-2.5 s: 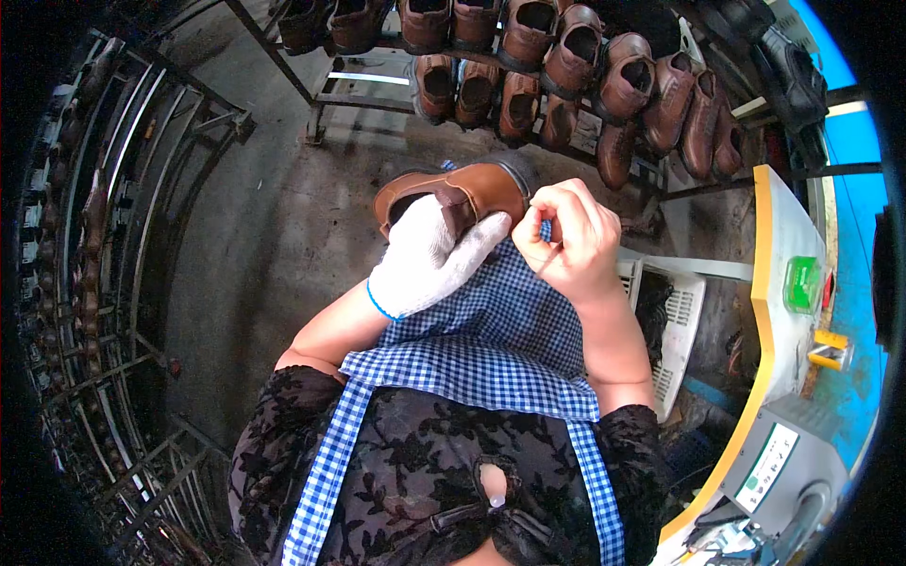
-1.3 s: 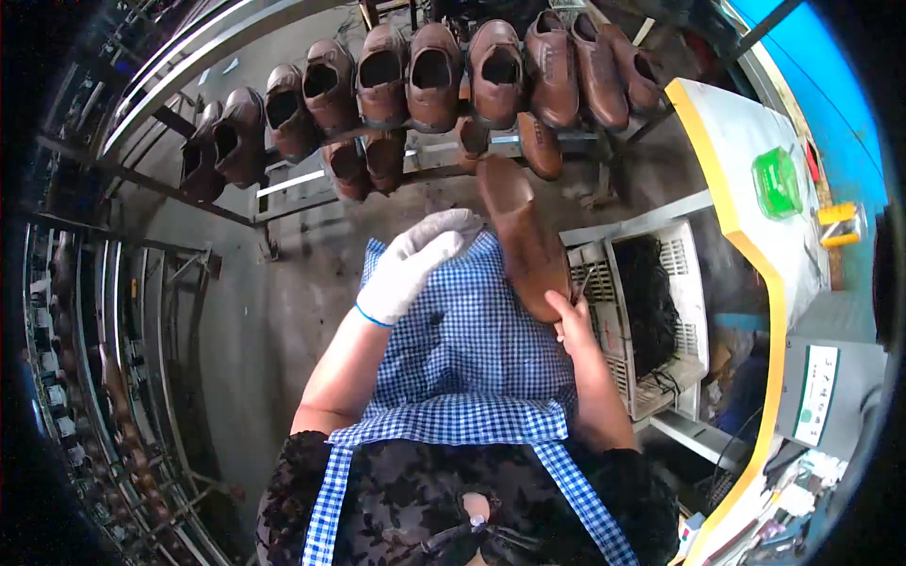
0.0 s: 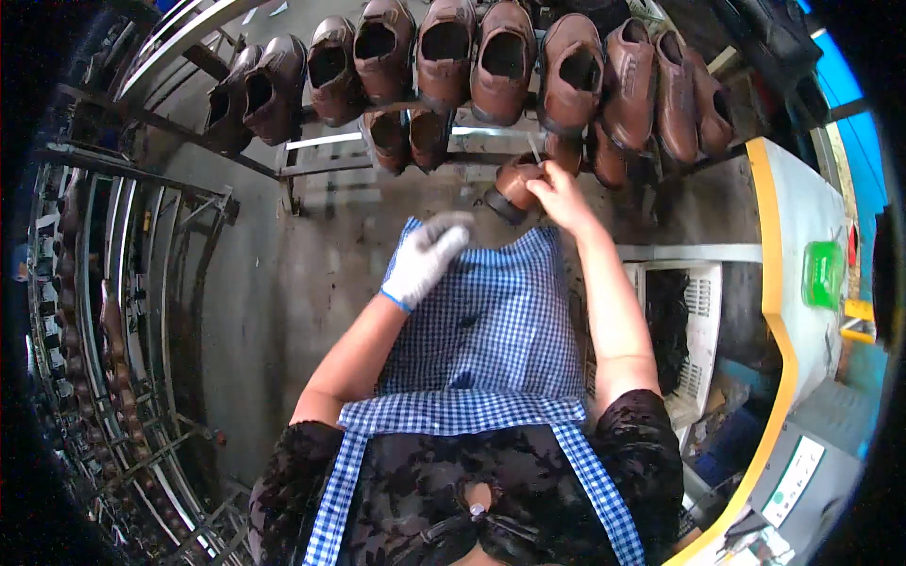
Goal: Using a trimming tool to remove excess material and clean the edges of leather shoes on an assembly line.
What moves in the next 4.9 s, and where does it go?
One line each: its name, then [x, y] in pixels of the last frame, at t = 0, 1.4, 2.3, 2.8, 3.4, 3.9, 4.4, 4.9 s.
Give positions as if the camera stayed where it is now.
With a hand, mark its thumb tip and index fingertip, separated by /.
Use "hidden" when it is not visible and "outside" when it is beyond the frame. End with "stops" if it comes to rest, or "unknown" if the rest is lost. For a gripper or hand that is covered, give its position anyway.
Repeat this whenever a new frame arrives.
brown leather shoe: [517, 190] [319, 430] [274, 422] [326, 338] [340, 421] [419, 334] [522, 279] [548, 136]
slim metal trimming tool: [535, 151] [504, 277] [536, 256] [550, 247] hidden hidden hidden hidden
left hand: [465, 237]/[467, 223] [380, 295]/[409, 261] [378, 310]/[389, 279] [408, 431]/[418, 392] [379, 336]/[338, 242] [372, 212]/[373, 191] [449, 189]/[440, 160] [478, 235]/[465, 203]
right hand: [528, 186]/[531, 180] [450, 297]/[451, 248] [484, 302]/[484, 280] [540, 280]/[489, 270] [548, 298]/[515, 283] [570, 309]/[548, 273] [549, 331]/[577, 274] [531, 167]/[558, 161]

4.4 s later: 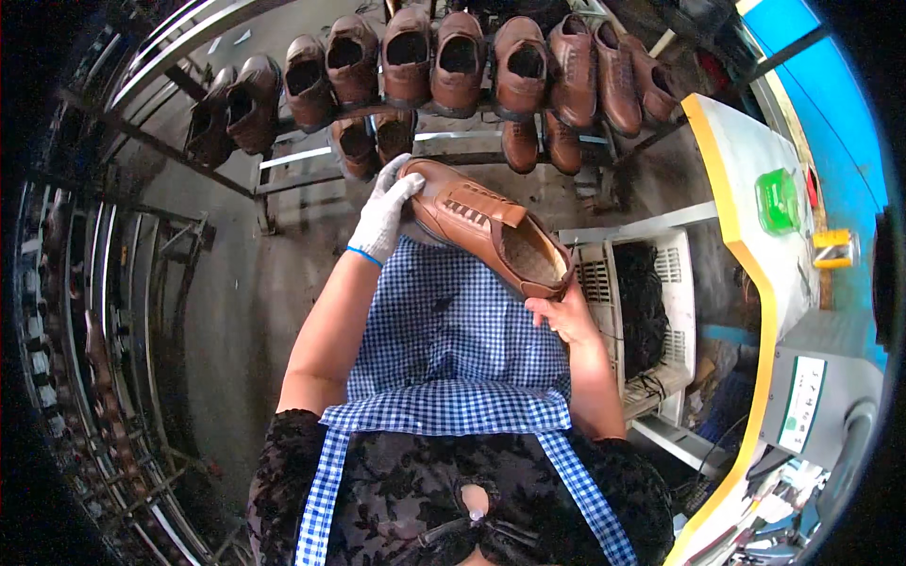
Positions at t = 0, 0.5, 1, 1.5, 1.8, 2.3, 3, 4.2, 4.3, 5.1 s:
brown leather shoe: [486, 226] [501, 130] [512, 141] stops
brown leather shoe: hidden hidden hidden [463, 135] [463, 135] [462, 157] [375, 259] [347, 360] [356, 367] [379, 367]
slim metal trimming tool: hidden hidden hidden hidden [473, 155] [463, 157] [409, 213] hidden hidden hidden
left hand: [416, 178]/[407, 157] [448, 220]/[432, 194] [462, 221]/[452, 197] [464, 230]/[456, 205] [466, 229]/[459, 205] [461, 237]/[454, 216] [327, 245]/[410, 231] [385, 313]/[361, 241] [390, 312]/[376, 244] [412, 316]/[401, 252]
right hand: [526, 300]/[545, 246] [492, 161]/[518, 154] [494, 160]/[520, 158] [509, 179]/[528, 177] [477, 163]/[480, 142] [462, 174]/[471, 165] [420, 266]/[434, 250] [414, 290]/[404, 224] [443, 274]/[414, 231] [501, 293]/[453, 278]

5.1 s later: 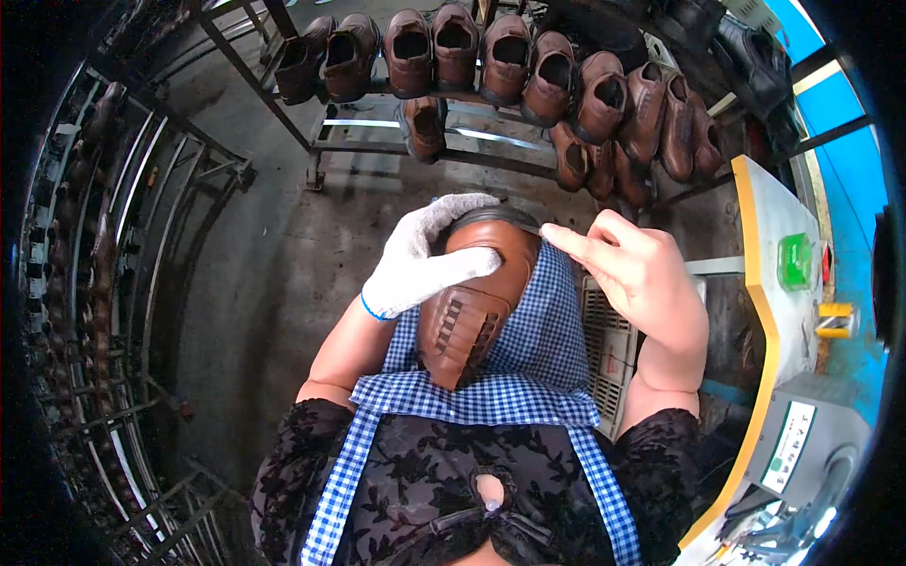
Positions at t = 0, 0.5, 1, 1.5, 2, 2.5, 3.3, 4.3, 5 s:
brown leather shoe: [476, 293] [420, 241] [450, 221] [452, 204] [413, 209] [398, 217] [348, 194] [378, 234] [388, 238]
slim metal trimming tool: hidden [556, 232] [553, 201] [551, 173] [501, 208] [444, 250] hidden [430, 276] [460, 272]
left hand: [499, 261]/[491, 205] [356, 162]/[377, 143] [350, 182]/[377, 166] [408, 198]/[400, 162] [449, 224]/[451, 198] [456, 251]/[431, 228] [290, 168]/[314, 145] [428, 276]/[442, 252] [451, 266]/[456, 248]
right hand: [586, 259]/[552, 232] [538, 267]/[543, 198] [509, 289]/[550, 206] [494, 216]/[508, 169] [475, 227]/[469, 190] [476, 227]/[480, 208] [472, 263]/[476, 210] [466, 246]/[452, 215] [475, 235]/[474, 227]

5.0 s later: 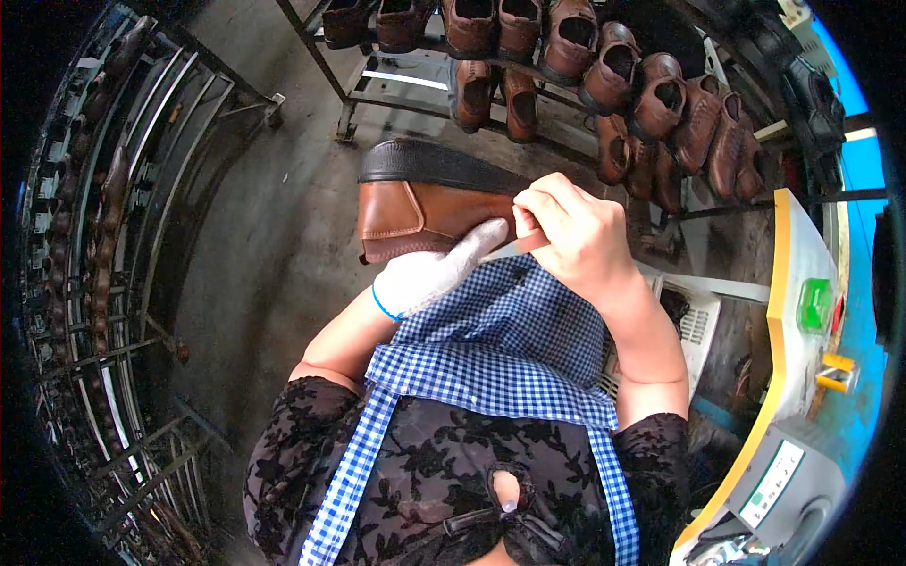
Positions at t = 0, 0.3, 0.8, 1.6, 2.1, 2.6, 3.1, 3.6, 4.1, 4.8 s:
brown leather shoe: [439, 201] [440, 218] [447, 201] [476, 223] [478, 226] [463, 213] [451, 210] [470, 222] [487, 216] [585, 196]
slim metal trimming tool: [507, 250] [488, 243] [530, 221] [558, 230] [562, 216] [532, 250] [498, 258] [546, 240] [605, 236] [650, 233]
left hand: [495, 241]/[500, 223] [465, 239]/[498, 223] [499, 249]/[503, 229] [504, 250]/[502, 249] [500, 250]/[502, 253] [497, 269]/[504, 249] [494, 269]/[510, 250] [497, 259]/[503, 249] [496, 231]/[493, 219] [552, 151]/[547, 131]
right hand: [529, 214]/[531, 206] [532, 219]/[535, 213] [530, 226]/[541, 216] [540, 234]/[551, 227] [539, 232]/[548, 226] [540, 237]/[545, 227] [536, 232]/[535, 225] [538, 237]/[544, 228] [574, 252]/[581, 235] [622, 233]/[616, 235]

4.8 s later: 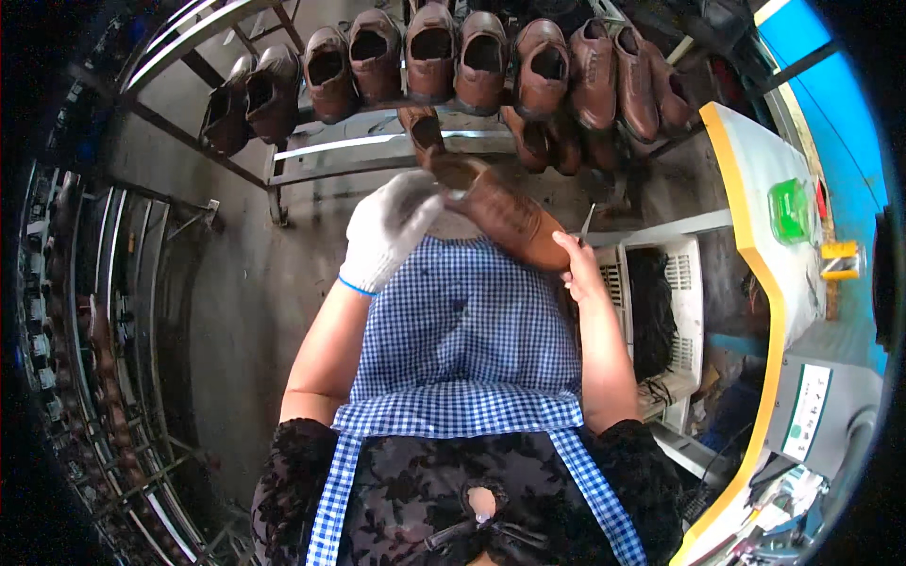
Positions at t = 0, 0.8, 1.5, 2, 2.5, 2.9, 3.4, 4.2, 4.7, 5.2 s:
brown leather shoe: [507, 215] [495, 147] stops
brown leather shoe: [422, 133] [432, 144] [446, 219] [438, 239] [456, 255] [451, 228] [445, 162] [422, 159] stops
slim metal trimming tool: [586, 224] [534, 186] [525, 205] hidden hidden hidden hidden [548, 185] [573, 226] [564, 235]
left hand: [437, 204]/[429, 184] [431, 175]/[427, 148] [419, 214]/[425, 194] [376, 315]/[341, 270] [387, 262]/[344, 207] [355, 198]/[354, 186] [439, 183]/[432, 171] [417, 165]/[416, 162] [412, 195]/[415, 202] [413, 256]/[410, 244]
right hand: [556, 236]/[554, 238] [513, 195]/[509, 201] [495, 232]/[491, 204] [518, 255]/[487, 250] [533, 261]/[506, 260] [531, 232]/[478, 253] [463, 189]/[474, 181] [532, 194]/[525, 213] [551, 233]/[534, 255] [543, 248]/[534, 269]

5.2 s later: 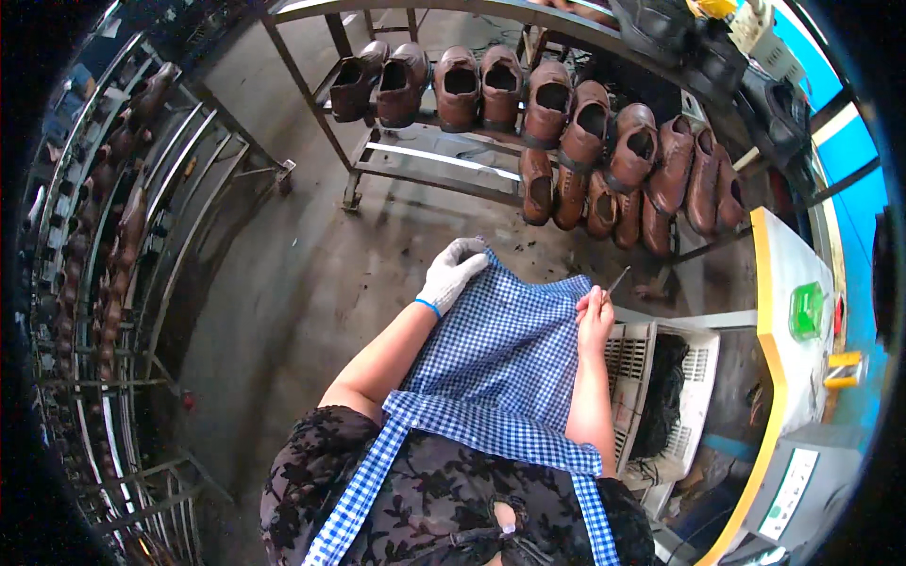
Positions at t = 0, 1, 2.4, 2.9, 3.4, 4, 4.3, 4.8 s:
brown leather shoe: [535, 185] [535, 185] [535, 185] [535, 185] [535, 185] [506, 172] [535, 189] [669, 289]
slim metal trimming tool: [617, 282] hidden hidden hidden hidden hidden hidden [690, 268]
wheeled metal shoe rack: [538, 149] [535, 140] [571, 173] [578, 172] [558, 171] [572, 172] [560, 179] [633, 220]
left hand: [484, 259]/[483, 249] [425, 140]/[446, 131] [446, 124]/[464, 112] [495, 127]/[495, 105] [470, 146]/[470, 126] [499, 211]/[501, 198] [532, 211]/[527, 197] [653, 275]/[650, 269]
right hand: [597, 288]/[583, 306] [691, 215]/[681, 209] [678, 194]/[670, 182] [677, 200]/[667, 192] [665, 211]/[659, 211] [667, 211]/[663, 209] [664, 216]/[657, 218] [675, 297]/[676, 270]

